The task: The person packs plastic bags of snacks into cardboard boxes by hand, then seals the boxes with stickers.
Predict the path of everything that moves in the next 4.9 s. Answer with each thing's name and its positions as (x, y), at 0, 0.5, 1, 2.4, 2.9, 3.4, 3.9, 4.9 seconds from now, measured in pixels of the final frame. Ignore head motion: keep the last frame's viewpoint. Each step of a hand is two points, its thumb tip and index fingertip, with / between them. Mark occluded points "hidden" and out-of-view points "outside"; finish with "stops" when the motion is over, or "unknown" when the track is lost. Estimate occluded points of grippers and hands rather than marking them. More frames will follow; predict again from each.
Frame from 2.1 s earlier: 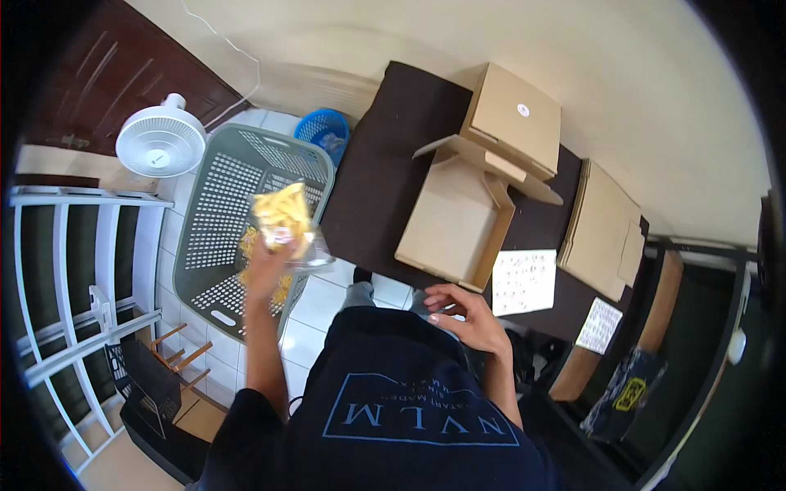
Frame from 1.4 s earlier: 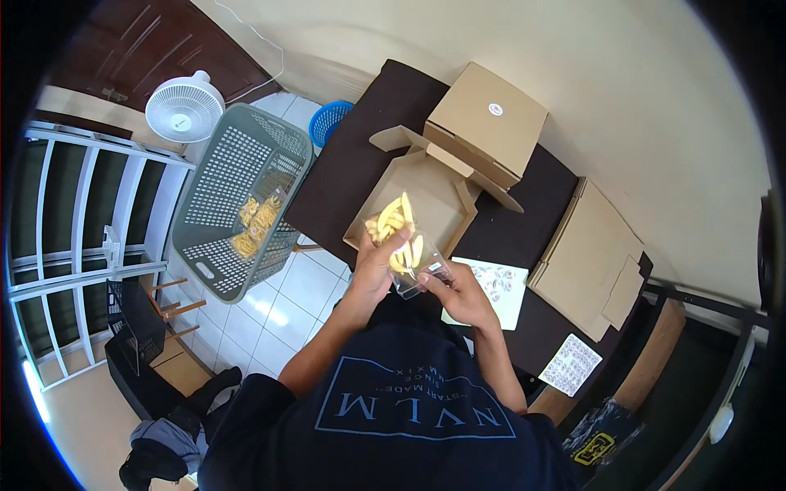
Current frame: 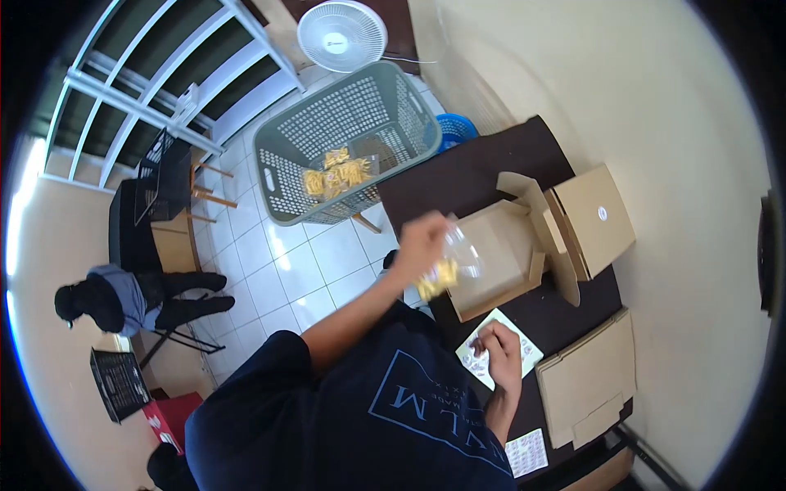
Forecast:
clear bag of yellow snack sticks: (447, 264) (459, 302) (477, 288) (480, 291) (478, 287) (495, 273) (458, 246) (458, 246)
left hand: (451, 225)/(448, 232) (481, 289)/(480, 271) (469, 284)/(469, 261) (475, 283)/(468, 280) (474, 282)/(467, 279) (428, 238)/(432, 235) (393, 228)/(394, 226) (296, 164)/(299, 168)
right hand: (483, 333)/(478, 341) (465, 297)/(473, 281) (489, 305)/(494, 285) (473, 300)/(480, 280) (473, 293)/(475, 287) (494, 279)/(499, 271) (462, 266)/(464, 275) (476, 252)/(477, 261)

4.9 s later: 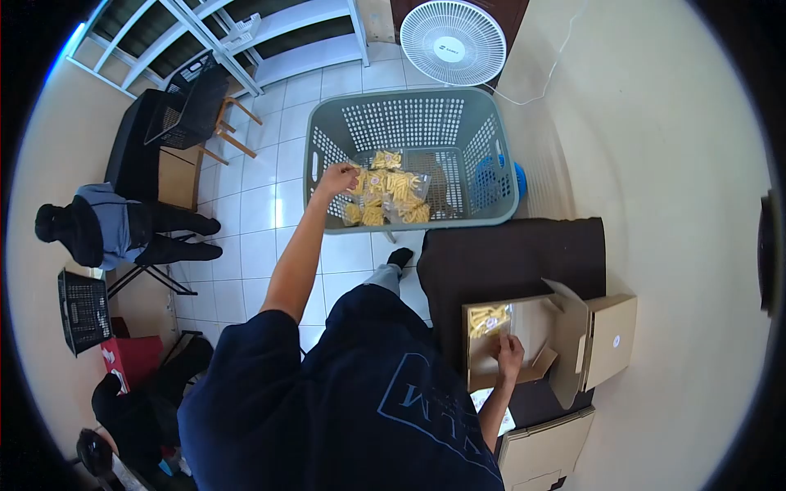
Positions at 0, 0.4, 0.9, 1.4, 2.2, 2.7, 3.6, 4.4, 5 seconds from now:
clear bag of yellow snack sticks: hidden hidden hidden (393, 160) (505, 329) (488, 393) (333, 393) (315, 342) (378, 394)
left hand: (358, 171)/(359, 175) (360, 188)/(355, 187) (370, 191)/(362, 195) (384, 159)/(377, 163) (499, 286)/(491, 271) (490, 397)/(495, 387) (362, 382)/(350, 384) (331, 329)/(317, 333) (406, 393)/(389, 383)
right hand: (503, 332)/(499, 338) (508, 326)/(505, 338) (514, 322)/(504, 335) (517, 339)/(523, 347) (521, 350)/(519, 347) (472, 421)/(494, 419) (323, 403)/(335, 399) (310, 414)/(312, 419) (387, 409)/(388, 409)

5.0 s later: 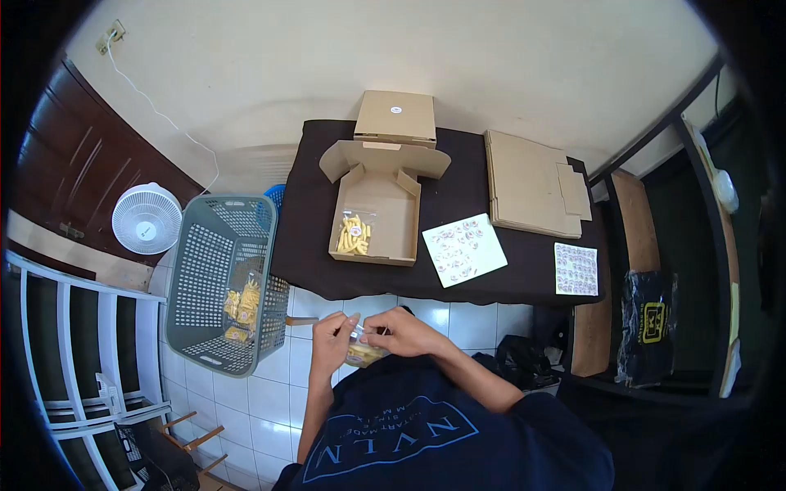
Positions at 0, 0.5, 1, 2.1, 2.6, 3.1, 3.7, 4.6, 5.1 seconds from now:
clear bag of yellow snack sticks: (364, 347) (370, 207) (363, 204) stops
clear bag of yellow snack sticks: hidden hidden hidden (246, 296) (231, 281) (398, 383) (418, 403) (391, 235) (544, 222)
left hand: (357, 318)/(348, 333) (287, 273)/(283, 266) (205, 311)/(204, 310) (257, 304)/(264, 307) (218, 285)/(218, 281) (376, 362)/(382, 359) (438, 384)/(430, 381) (433, 209)/(431, 223) (526, 223)/(524, 224)
right hand: (365, 339)/(373, 339) (387, 203)/(389, 195) (380, 206)/(396, 190) (395, 281)/(406, 273) (379, 305)/(387, 296) (392, 412)/(423, 399) (429, 388)/(431, 385) (453, 252)/(467, 234) (537, 224)/(536, 228)

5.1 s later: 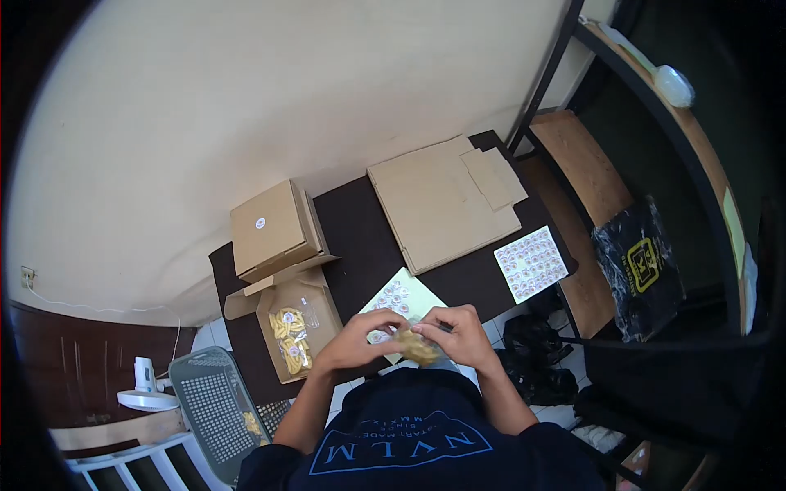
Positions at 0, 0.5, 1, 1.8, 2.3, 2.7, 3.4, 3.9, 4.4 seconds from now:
clear bag of yellow snack sticks: (414, 344) (360, 299) (378, 330) (295, 321) (309, 316) (316, 308) (317, 320) (320, 313) (315, 310)
left hand: (403, 337)/(408, 328) (338, 281)/(351, 285) (372, 308)/(389, 308) (290, 329)/(288, 329) (327, 330)/(335, 342) (329, 314)/(311, 296) (324, 315)/(318, 302) stops
right hand: (419, 329)/(422, 329) (429, 262)/(432, 262) (381, 299)/(380, 297) (421, 266)/(421, 269) (424, 267)/(424, 270) (421, 263)/(422, 266) (437, 269)/(436, 271) stops

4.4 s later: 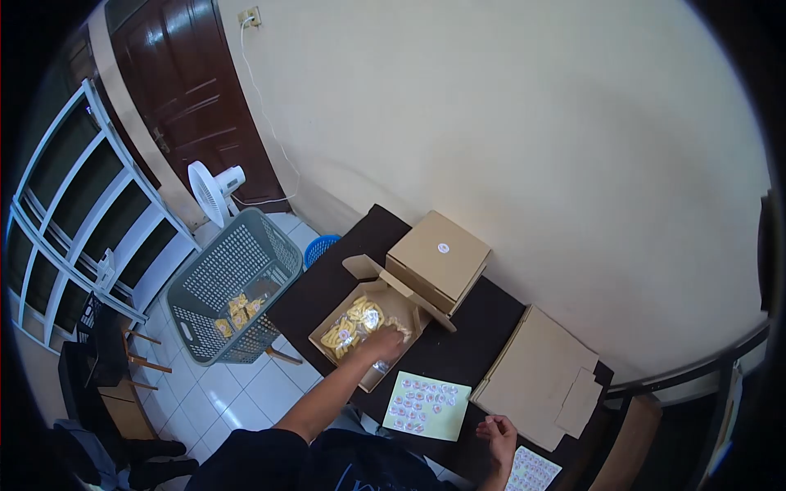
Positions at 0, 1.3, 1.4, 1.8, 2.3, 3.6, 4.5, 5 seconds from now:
clear bag of yellow snack sticks: hidden hidden (220, 323) (220, 323) (227, 327) (311, 389) (391, 391) (365, 399)
left hand: (400, 346)/(401, 338) (210, 310)/(209, 309) (217, 320)/(216, 320) (231, 323)/(231, 328) (232, 331)/(237, 336) (308, 372)/(309, 374) (383, 358)/(387, 367) (341, 366)/(350, 375)
right hand: (489, 419)/(486, 419) (308, 373)/(310, 373) (315, 372)/(319, 373) (321, 378)/(326, 377) (317, 374)/(324, 374) (322, 369)/(331, 384) (387, 390)/(401, 379) (370, 407)/(375, 398)

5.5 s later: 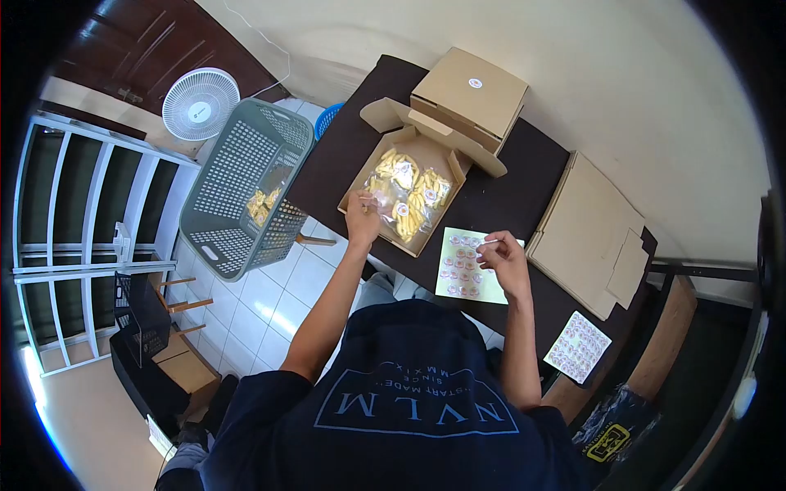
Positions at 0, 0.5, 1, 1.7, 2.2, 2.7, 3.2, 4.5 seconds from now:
clear bag of yellow snack sticks: hidden hidden hidden hidden (267, 252) (254, 233) (204, 203) (367, 247)
left hand: (370, 197)/(367, 194) (401, 224)/(392, 201) (259, 240)/(254, 233) (259, 252)/(260, 247) (280, 255)/(284, 253) (256, 235)/(258, 234) (207, 181)/(215, 168) (367, 212)/(364, 224)
right hand: (482, 249)/(486, 241) (480, 261)/(481, 259) (408, 242)/(410, 238) (330, 266)/(336, 268) (322, 273)/(329, 277) (321, 274)/(329, 276) (205, 206)/(216, 182) (378, 233)/(387, 247)

